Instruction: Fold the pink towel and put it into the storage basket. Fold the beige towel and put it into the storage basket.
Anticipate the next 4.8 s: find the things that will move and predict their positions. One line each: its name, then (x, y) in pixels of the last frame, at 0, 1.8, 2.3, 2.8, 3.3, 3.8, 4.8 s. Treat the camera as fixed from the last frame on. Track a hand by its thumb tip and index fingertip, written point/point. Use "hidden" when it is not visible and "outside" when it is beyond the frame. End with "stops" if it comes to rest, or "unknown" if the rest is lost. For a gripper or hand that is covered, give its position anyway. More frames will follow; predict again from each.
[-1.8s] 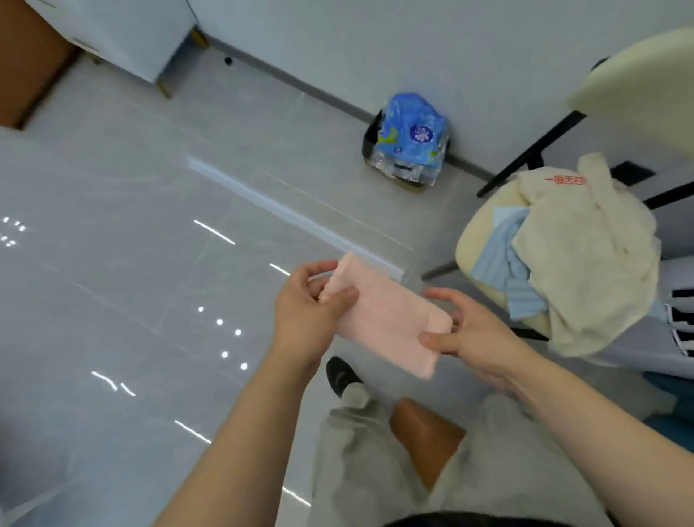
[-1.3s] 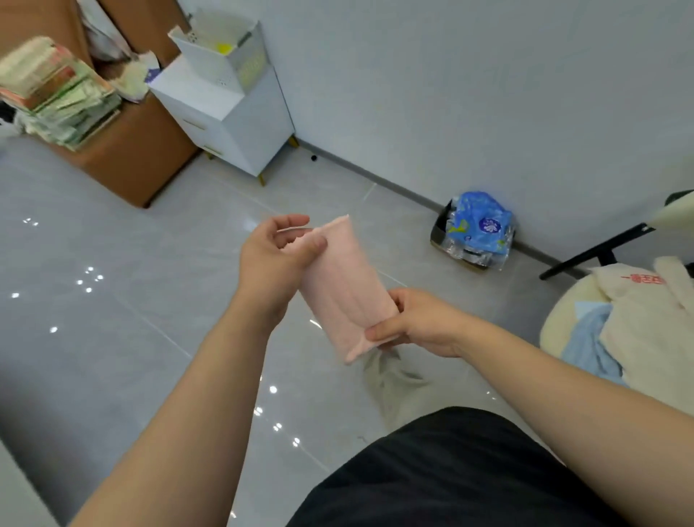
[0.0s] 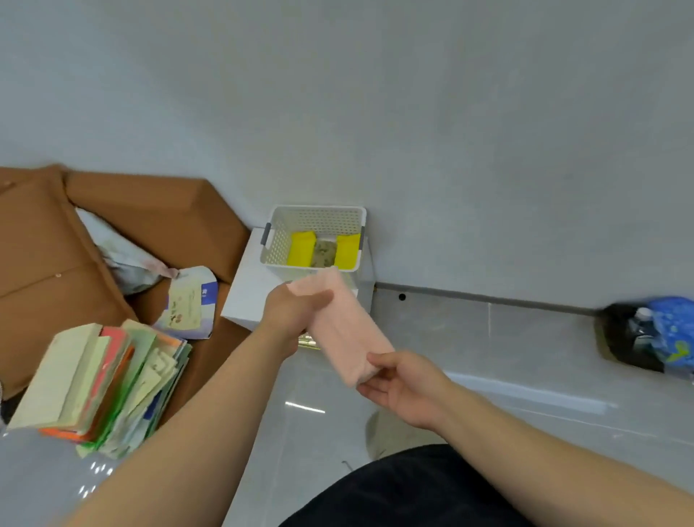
pink towel: (343, 328) (300, 249) (296, 248) (294, 232) (294, 232) (294, 232) hidden
left hand: (333, 296)/(317, 290) (301, 236)/(305, 237) (298, 235)/(302, 239) (277, 232)/(282, 232) (289, 250)/(294, 248) (439, 361)/(449, 347) outside

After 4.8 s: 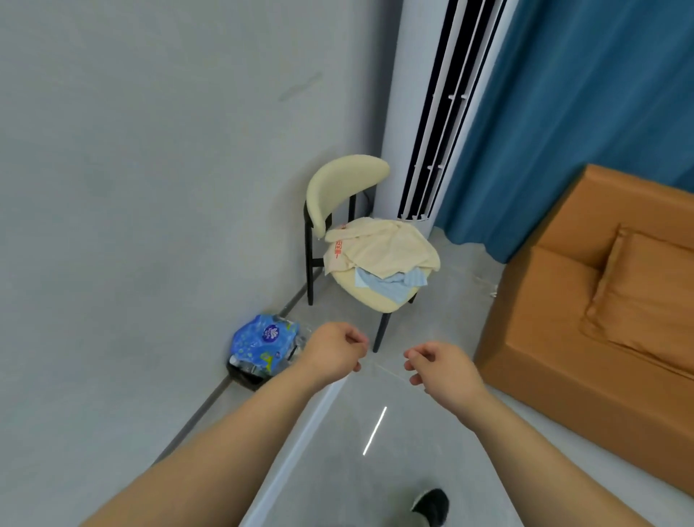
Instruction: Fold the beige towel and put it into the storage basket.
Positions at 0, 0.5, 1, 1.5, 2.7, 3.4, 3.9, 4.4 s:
beige towel with red lettering: (382, 248) (382, 248) (382, 248) (382, 248) (386, 253) (400, 218) (421, 207) (415, 224)
left hand: (360, 348)/(365, 347) (427, 245)/(428, 242) (418, 201)/(419, 200) (422, 186)/(421, 184) (432, 240)/(431, 238) (427, 206)/(418, 198) (447, 183)/(437, 180) (451, 184)/(447, 184)
right hand: (413, 350)/(404, 357) (469, 228)/(470, 233) (459, 175)/(458, 176) (443, 164)/(444, 166) (413, 224)/(418, 224) (432, 171)/(434, 174) (448, 158)/(457, 156) (436, 143)/(430, 147)

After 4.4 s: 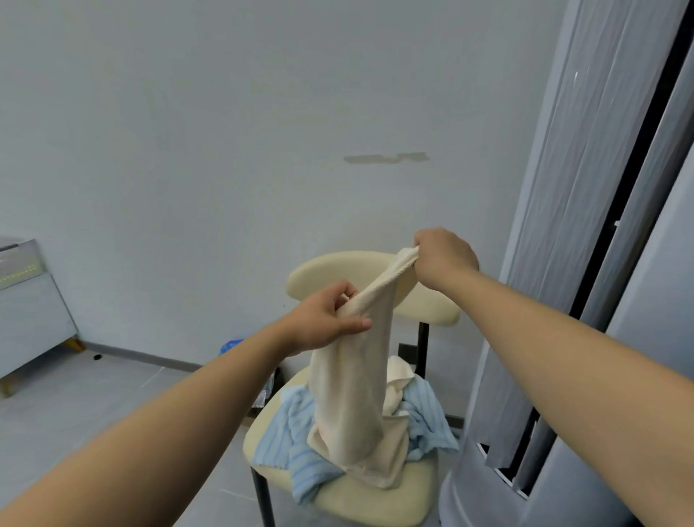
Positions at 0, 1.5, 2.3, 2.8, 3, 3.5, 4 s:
beige towel with red lettering: (352, 375) (346, 384) (378, 319) (392, 321) (390, 319) (391, 326) (383, 329)
left hand: (370, 320)/(355, 309) (369, 318)/(359, 321) (304, 352)/(297, 338) (323, 306)/(327, 296) (337, 282)/(352, 271) (358, 266)/(359, 263) (347, 244)/(346, 246)
right hand: (436, 256)/(422, 257) (397, 287)/(407, 270) (440, 214)/(446, 213) (468, 190)/(445, 181) unknown

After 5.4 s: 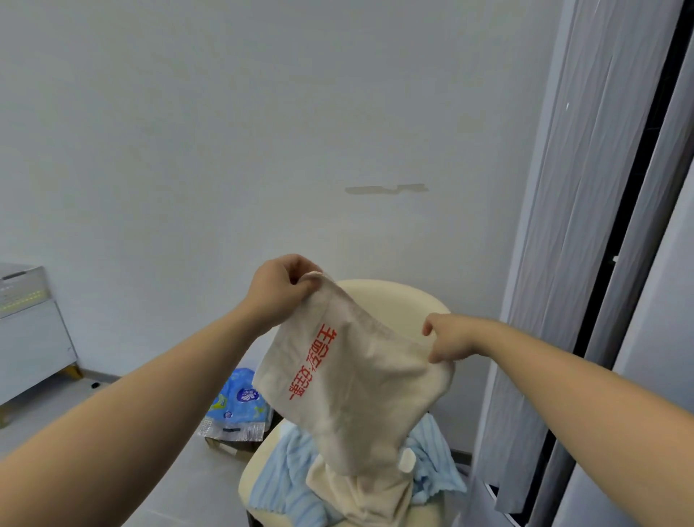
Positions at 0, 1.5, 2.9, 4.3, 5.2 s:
beige towel with red lettering: (358, 380) (350, 397) (378, 367) (359, 386) (365, 466)
left hand: (317, 276)/(318, 275) (354, 317)/(342, 296) (295, 339)/(299, 336) (271, 308)/(274, 309) (314, 379)/(319, 382)
right hand: (432, 356)/(428, 336) (369, 275)/(368, 278) (465, 256)/(454, 250) (459, 323)/(466, 327) (425, 383)/(424, 386)

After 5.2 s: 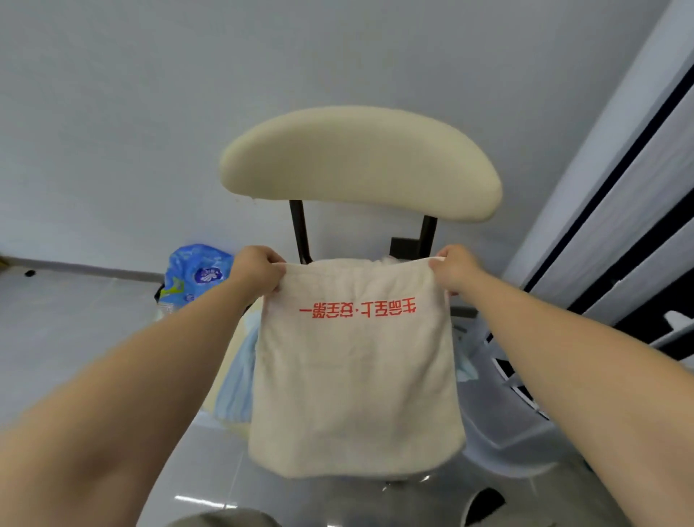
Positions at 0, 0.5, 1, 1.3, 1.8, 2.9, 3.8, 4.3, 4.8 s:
beige towel with red lettering: (356, 367) (355, 379) (354, 386) (359, 385) (365, 394) (349, 377) (296, 396) (304, 401) (298, 399)
left hand: (276, 268)/(285, 270) (281, 303)/(274, 285) (436, 503)/(446, 490) (417, 526)/(429, 489) (469, 479)/(434, 443) (433, 438)/(413, 472) (245, 476)/(229, 501) (254, 468)/(247, 479) (239, 467)/(233, 477)
right hand: (433, 260)/(432, 265) (420, 287)/(431, 290) (473, 364)/(476, 379) (448, 416)/(445, 428) (446, 432)/(460, 454) (418, 298)/(425, 303) (280, 295)/(279, 297) (282, 315)/(280, 318) (286, 301)/(285, 303)

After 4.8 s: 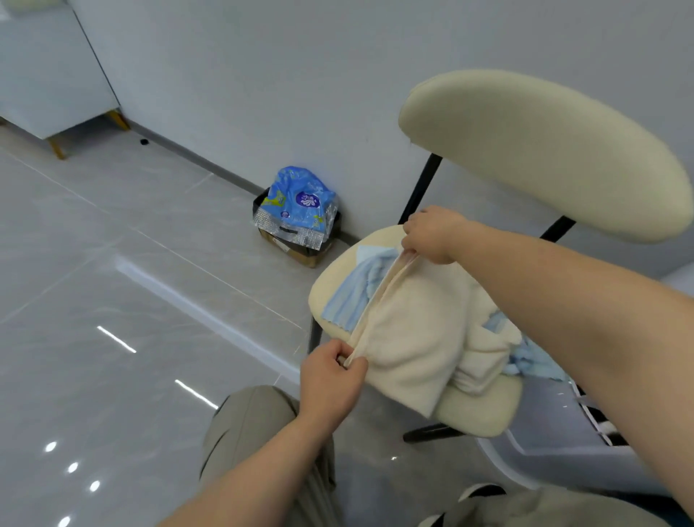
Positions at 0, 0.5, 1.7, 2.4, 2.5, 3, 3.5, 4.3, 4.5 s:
beige towel with red lettering: (414, 331) (482, 269) (558, 330) (549, 326) (544, 308) (484, 330) (483, 332) (501, 323) (512, 329)
left hand: (359, 363)/(353, 368) (368, 239)/(358, 241) (420, 234)/(424, 219) (429, 247)/(432, 243) (437, 236)/(436, 229) (403, 315)/(400, 298) (399, 318)/(414, 299) (406, 292)/(413, 259) (418, 295)/(421, 254)
right hand: (420, 246)/(414, 248) (602, 245)/(585, 244) outside/(688, 304) outside (687, 315)/(686, 304) (564, 360)/(582, 355) (575, 386)/(555, 357) (596, 359)/(600, 318) (609, 367)/(618, 319)

